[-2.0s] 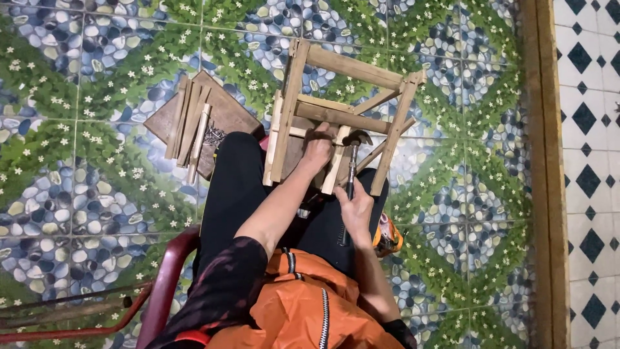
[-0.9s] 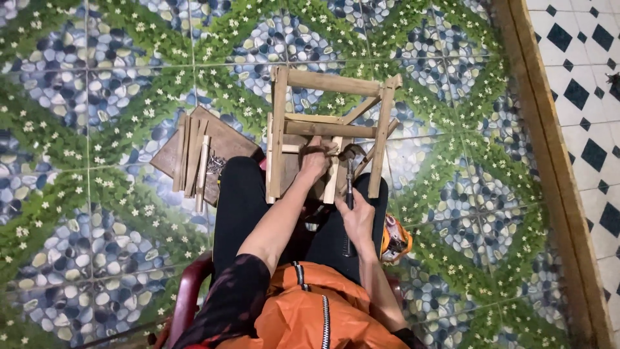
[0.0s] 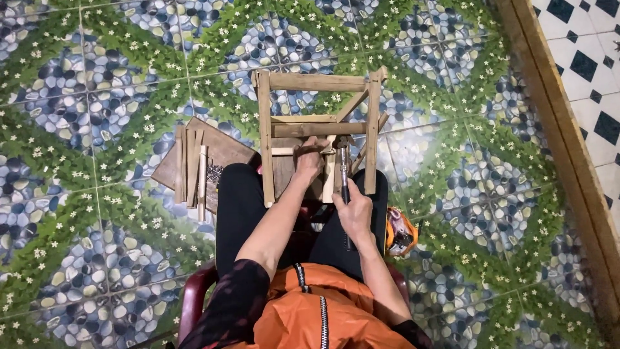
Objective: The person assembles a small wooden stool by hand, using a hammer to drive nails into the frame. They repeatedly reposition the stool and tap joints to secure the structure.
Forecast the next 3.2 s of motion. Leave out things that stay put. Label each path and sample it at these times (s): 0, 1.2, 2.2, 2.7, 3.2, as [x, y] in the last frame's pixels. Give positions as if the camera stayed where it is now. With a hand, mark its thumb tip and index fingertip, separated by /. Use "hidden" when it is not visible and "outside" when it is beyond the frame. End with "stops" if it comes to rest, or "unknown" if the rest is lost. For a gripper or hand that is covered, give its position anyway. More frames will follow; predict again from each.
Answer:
left hand: [325, 153]/[320, 151] [321, 160]/[319, 151] [317, 171]/[322, 167] [318, 174]/[322, 169] [318, 177]/[323, 161]
right hand: [336, 195]/[344, 183] [337, 187]/[341, 186] [337, 186]/[340, 180] [335, 187]/[337, 181] [338, 207]/[340, 199]

